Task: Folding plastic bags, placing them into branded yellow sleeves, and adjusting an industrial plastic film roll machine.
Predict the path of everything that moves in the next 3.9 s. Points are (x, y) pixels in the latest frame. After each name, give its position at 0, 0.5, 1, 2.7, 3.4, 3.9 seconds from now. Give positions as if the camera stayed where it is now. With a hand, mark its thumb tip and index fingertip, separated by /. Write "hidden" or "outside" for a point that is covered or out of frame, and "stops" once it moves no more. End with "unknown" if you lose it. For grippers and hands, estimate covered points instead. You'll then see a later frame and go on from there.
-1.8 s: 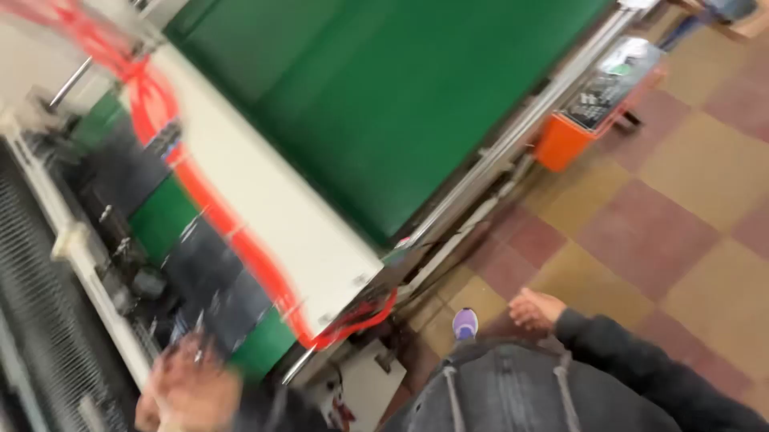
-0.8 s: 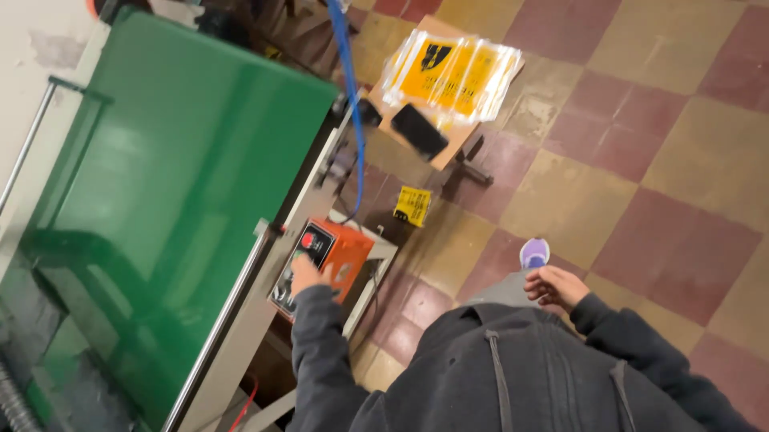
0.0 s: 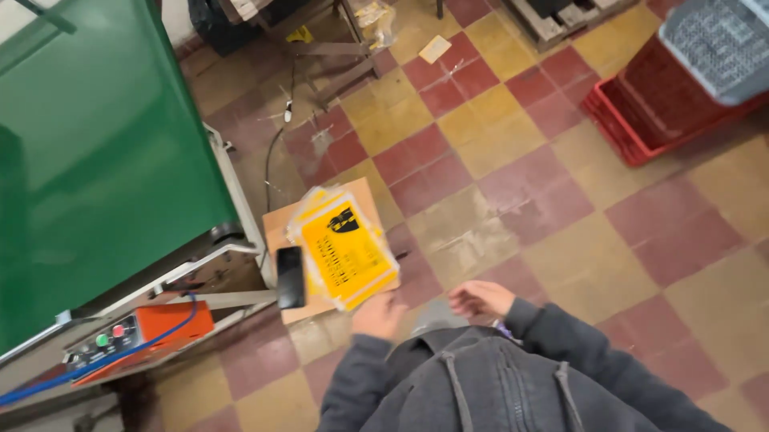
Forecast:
left hand: (397, 310)/(386, 297) (474, 80)/(450, 69) outside (134, 72)/(119, 85) (132, 108)/(128, 131) (144, 130)/(139, 145)
right hand: (467, 284)/(451, 293) (480, 54)/(462, 48) outside (169, 109)/(177, 123) (132, 109)/(128, 133) (122, 112)/(134, 141)

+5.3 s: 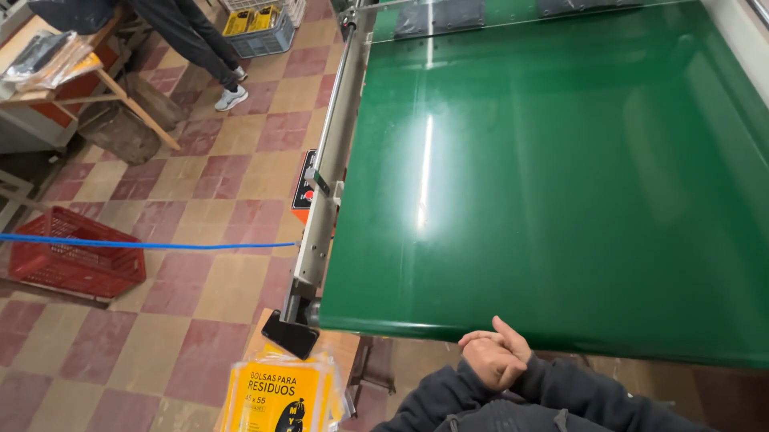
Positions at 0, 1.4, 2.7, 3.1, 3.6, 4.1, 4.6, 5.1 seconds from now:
left hand: (513, 340)/(491, 338) (498, 302)/(480, 274) (290, 403)/(263, 404) (375, 384)/(371, 383) (487, 395)/(485, 389) (512, 367)/(511, 364) (508, 337)/(502, 336) (566, 360)/(556, 346)
right hand: (493, 317)/(464, 344) (503, 315)/(483, 296) (456, 344)/(448, 352) (442, 361)/(435, 364) (474, 351)/(457, 365) (523, 321)/(502, 327) (673, 279)/(677, 269) (690, 301)/(718, 288)

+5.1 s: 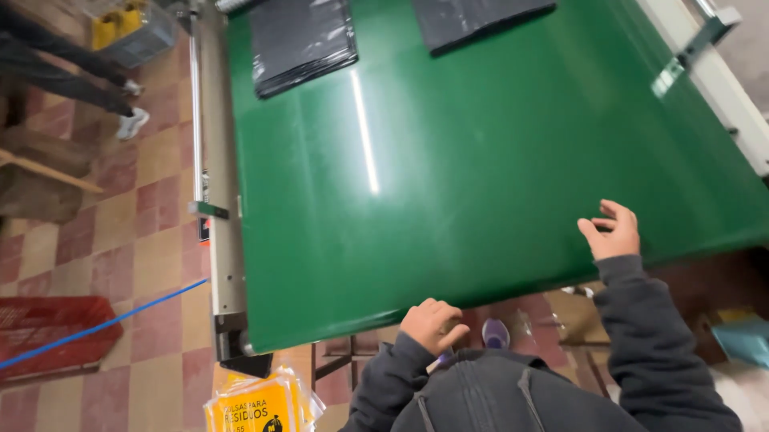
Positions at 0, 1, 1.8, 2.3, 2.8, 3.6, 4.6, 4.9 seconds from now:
stack of black plastic bags: (483, 17) (535, 141) (532, 148) (530, 153) (540, 158) (546, 179) (532, 206) (532, 206)
stack of black plastic bags: (303, 42) (303, 42) (303, 42) (303, 42) (303, 42) (303, 42) (292, 180) (279, 185)
left hand: (465, 328)/(456, 316) (530, 288)/(517, 240) (473, 164)/(465, 160) (461, 160)/(454, 161) (458, 161)/(444, 157) (504, 241)/(496, 236) (338, 230)/(303, 219) (341, 245)/(311, 227)
right hand: (584, 221)/(606, 200) (625, 208)/(672, 194) (595, 96)/(609, 86) (558, 84)/(561, 68) (592, 204)/(593, 181) (521, 248)/(523, 208) (400, 209)/(408, 215) (381, 231)/(401, 237)

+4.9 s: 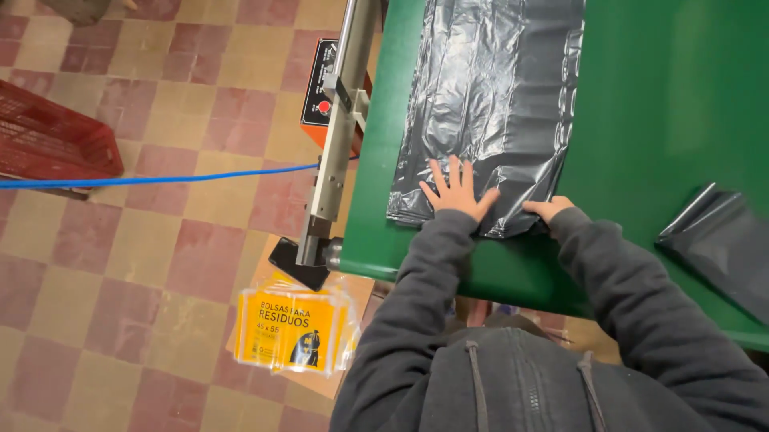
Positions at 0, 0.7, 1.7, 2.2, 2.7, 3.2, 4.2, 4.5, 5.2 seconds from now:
stack of black plastic bags: (490, 106) (526, 132) (508, 172) (526, 176) (521, 178) (542, 214) (532, 223) (535, 228) (590, 288)
yellow printed plastic sleeve: (290, 328) (290, 328) (290, 328) (290, 328) (290, 328) (290, 328) (277, 330) (280, 328) (476, 187)
left hand: (495, 199)/(465, 165) (470, 126)/(466, 120) (434, 136)/(431, 135) (520, 158)/(522, 125) (469, 226)/(466, 210) (506, 178)/(507, 202) (325, 338)/(315, 340) (318, 338)/(316, 337) (506, 227)/(497, 213)
right hand: (526, 200)/(537, 214) (628, 121)/(621, 138) (598, 165)/(590, 153) (501, 157)/(517, 123) (510, 221)/(525, 180) (569, 244)/(561, 249) (521, 221)/(521, 209) (523, 227)/(519, 211) (623, 282)/(612, 266)

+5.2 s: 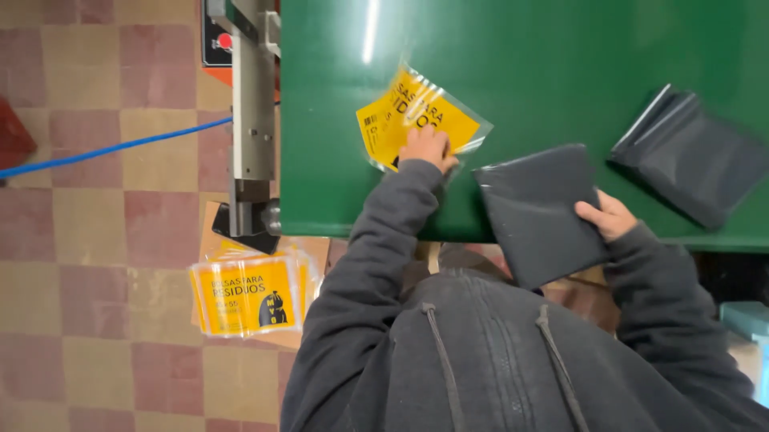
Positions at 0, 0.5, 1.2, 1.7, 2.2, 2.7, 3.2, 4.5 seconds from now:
stack of black plastic bags: (544, 214) (471, 220) (464, 210) (456, 212) (458, 225) (454, 227) (379, 306) hidden
yellow printed plastic sleeve: (418, 122) (405, 117) (415, 115) (413, 116) (424, 130) (427, 175) (365, 276) (467, 136)
left hand: (455, 163)/(445, 148) (471, 164)/(464, 139) (405, 194)/(391, 194) (396, 195)/(392, 197) (404, 210)/(399, 211) (379, 229)/(385, 240) (313, 327)/(327, 341) (280, 279)/(277, 281)
right hand: (576, 205)/(565, 189) (491, 206)/(492, 181) (491, 160)/(490, 153) (481, 157)/(476, 158) (497, 173)/(495, 179) (500, 174)/(493, 186) (412, 255)/(415, 271) (515, 121)/(517, 116)

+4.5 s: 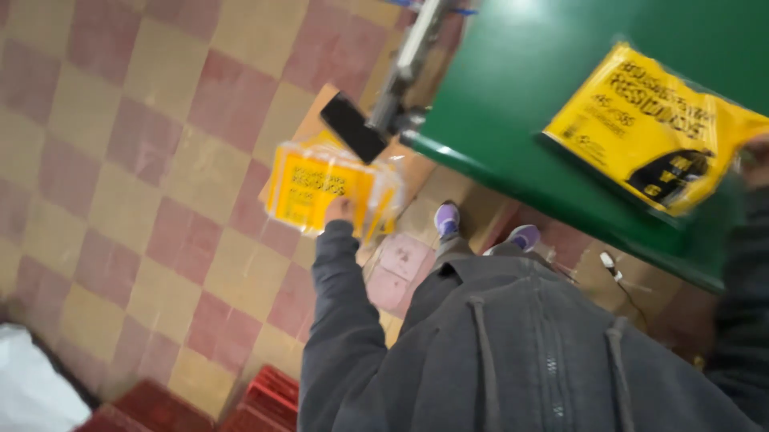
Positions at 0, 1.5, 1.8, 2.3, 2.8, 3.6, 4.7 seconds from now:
stack of black plastic bags: hidden outside (768, 292) (735, 258) (738, 243) outside hidden
yellow printed plastic sleeve: (649, 130) (599, 88) (599, 88) (599, 88) (599, 88) (599, 88) hidden
yellow printed plastic sleeve: (327, 188) outside outside outside outside outside (647, 92)
left hand: (353, 195)/(348, 197) outside outside outside (719, 177)/(703, 169) outside (692, 107)/(685, 36)
right hand: (720, 135)/(723, 131) outside outside (749, 270)/(768, 246) outside outside (742, 126)/(740, 130)

